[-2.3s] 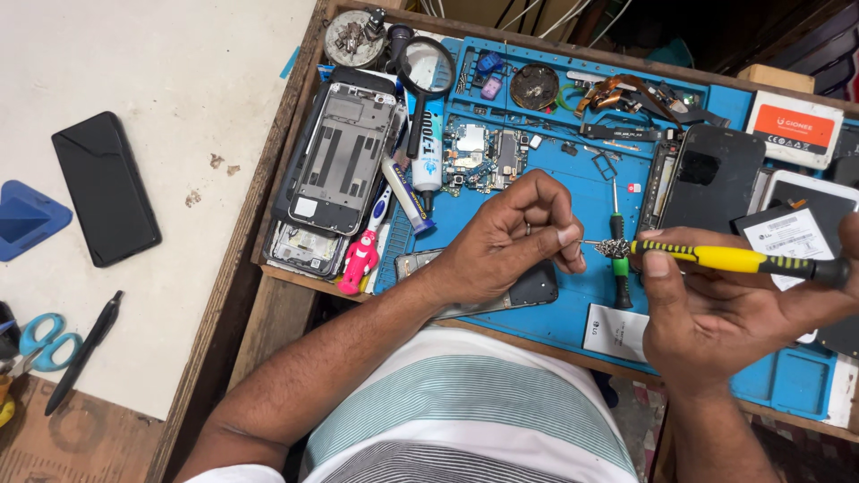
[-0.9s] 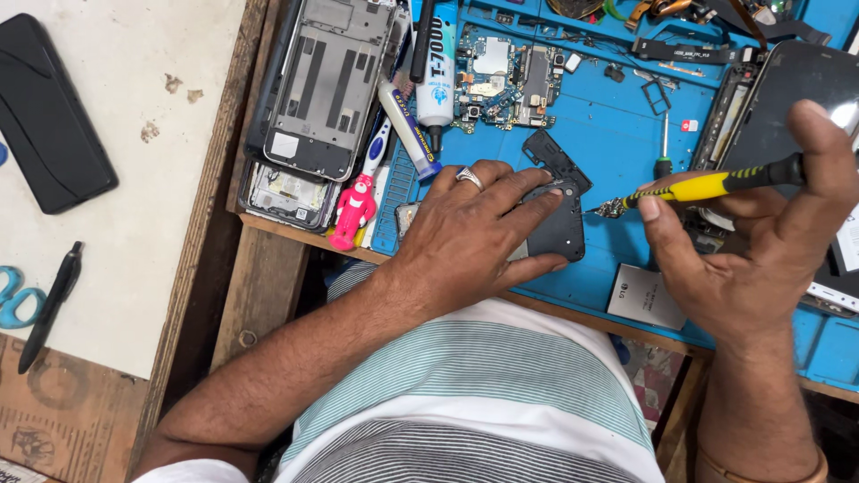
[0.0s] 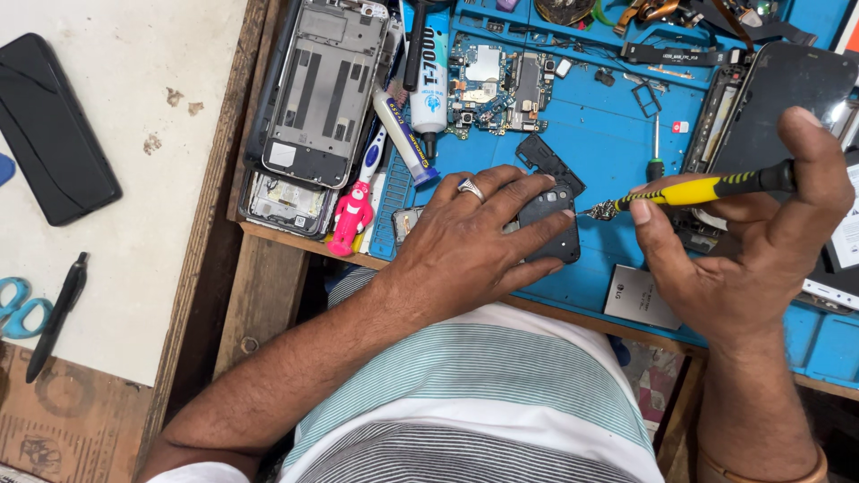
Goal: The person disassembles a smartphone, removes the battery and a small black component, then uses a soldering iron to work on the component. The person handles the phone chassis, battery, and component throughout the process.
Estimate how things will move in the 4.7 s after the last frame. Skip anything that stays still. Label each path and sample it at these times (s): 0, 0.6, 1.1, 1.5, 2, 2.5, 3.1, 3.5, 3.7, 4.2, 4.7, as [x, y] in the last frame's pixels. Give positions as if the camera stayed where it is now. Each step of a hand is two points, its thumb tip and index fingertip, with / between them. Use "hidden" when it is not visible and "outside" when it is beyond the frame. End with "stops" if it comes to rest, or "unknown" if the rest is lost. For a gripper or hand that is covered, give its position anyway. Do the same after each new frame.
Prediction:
yellow and black screwdriver: [687, 193] [674, 200] [665, 201] [666, 198] [671, 196] [672, 200] [676, 200] [679, 200] [678, 200] [687, 208] [675, 217]
left hand: [553, 277]/[561, 224] [555, 275]/[561, 224] [554, 275]/[559, 226] [553, 273]/[558, 224] [554, 274]/[562, 228] [556, 275]/[561, 230] [556, 276]/[572, 228] [555, 273]/[567, 228] [555, 274]/[564, 229] [555, 267]/[543, 227] [545, 257]/[540, 242]
right hand: [655, 206]/[782, 143] [645, 209]/[767, 144] [638, 207]/[748, 137] [639, 207]/[755, 137] [645, 206]/[759, 138] [644, 208]/[761, 142] [645, 211]/[764, 154] [650, 214]/[771, 154] [649, 211]/[766, 150] [640, 226]/[742, 165] [634, 229]/[753, 162]

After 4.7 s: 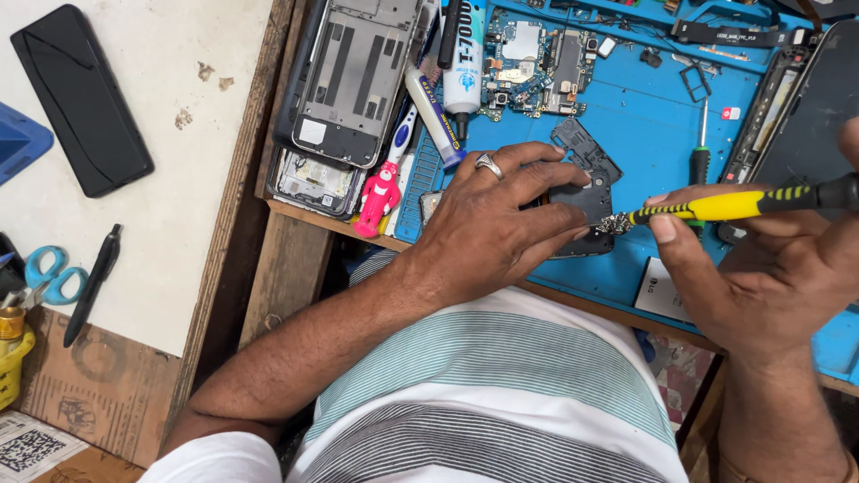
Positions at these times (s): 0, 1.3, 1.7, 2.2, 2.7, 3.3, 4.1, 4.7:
yellow and black screwdriver: [722, 207] [714, 213] [712, 212] [713, 215] [702, 216] [737, 187] [796, 159] [789, 161]
left hand: [576, 245]/[572, 229] [574, 244]/[566, 231] [576, 244]/[567, 231] [573, 245]/[566, 232] [573, 244]/[565, 231] [572, 243]/[567, 211] [557, 248]/[562, 241] [547, 224]/[565, 203]
right hand: [674, 219]/[818, 148] [665, 225]/[809, 159] [665, 226]/[812, 158] [664, 225]/[806, 152] [658, 227]/[794, 157] [706, 200]/[845, 139] [767, 175]/[745, 181] [746, 174]/[734, 173]

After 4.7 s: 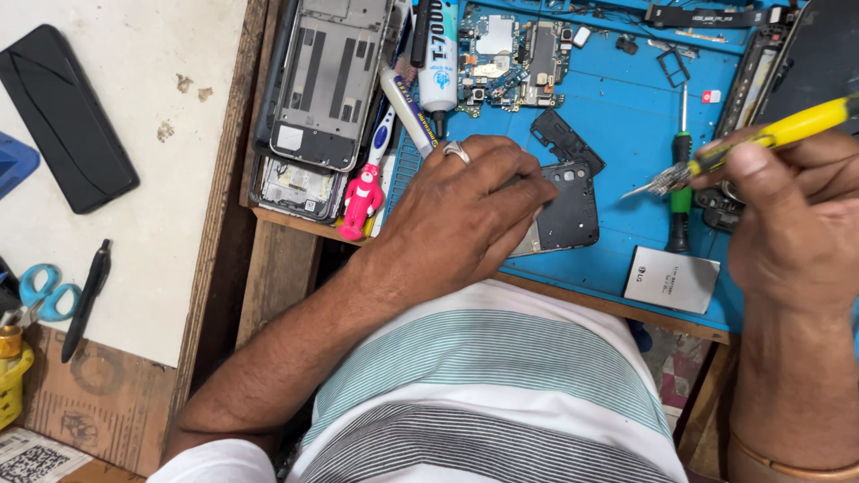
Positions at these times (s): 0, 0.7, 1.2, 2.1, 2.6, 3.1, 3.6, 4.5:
yellow and black screwdriver: [768, 137] [694, 158] [704, 153] [778, 131] [774, 133] [738, 187] [725, 196] [714, 205]
left hand: [527, 215]/[544, 192] [567, 239]/[578, 194] [571, 240]/[573, 215] [541, 230]/[539, 222] [551, 231]/[544, 223] [558, 240]/[535, 236] [559, 236]/[532, 235] [562, 232]/[543, 206]
right hand: [725, 153]/[715, 153] [681, 170]/[767, 78] [680, 172]/[776, 90] [773, 162]/[762, 177] [755, 156]/[737, 156] [695, 196]/[700, 190] [680, 199]/[693, 198] [666, 219]/[799, 173]

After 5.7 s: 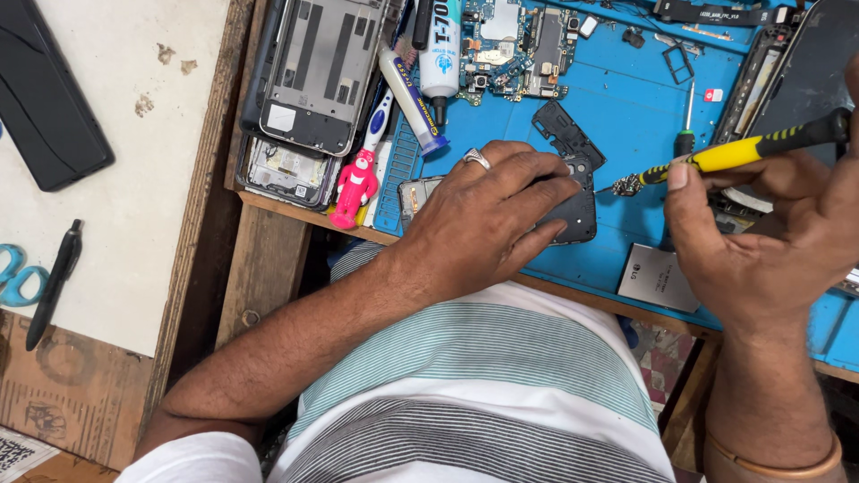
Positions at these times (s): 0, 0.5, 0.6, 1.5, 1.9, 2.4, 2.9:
left hand: [562, 233]/[570, 188] [563, 233]/[567, 196] [563, 233]/[568, 196] [558, 234]/[577, 207] [559, 235]/[581, 203] [560, 231]/[574, 195] [562, 233]/[575, 197]
right hand: [694, 185]/[830, 114] [697, 179]/[829, 107] [697, 179]/[831, 105] [689, 177]/[832, 107] [685, 175]/[825, 110] [687, 168]/[836, 96] [683, 172]/[822, 103]

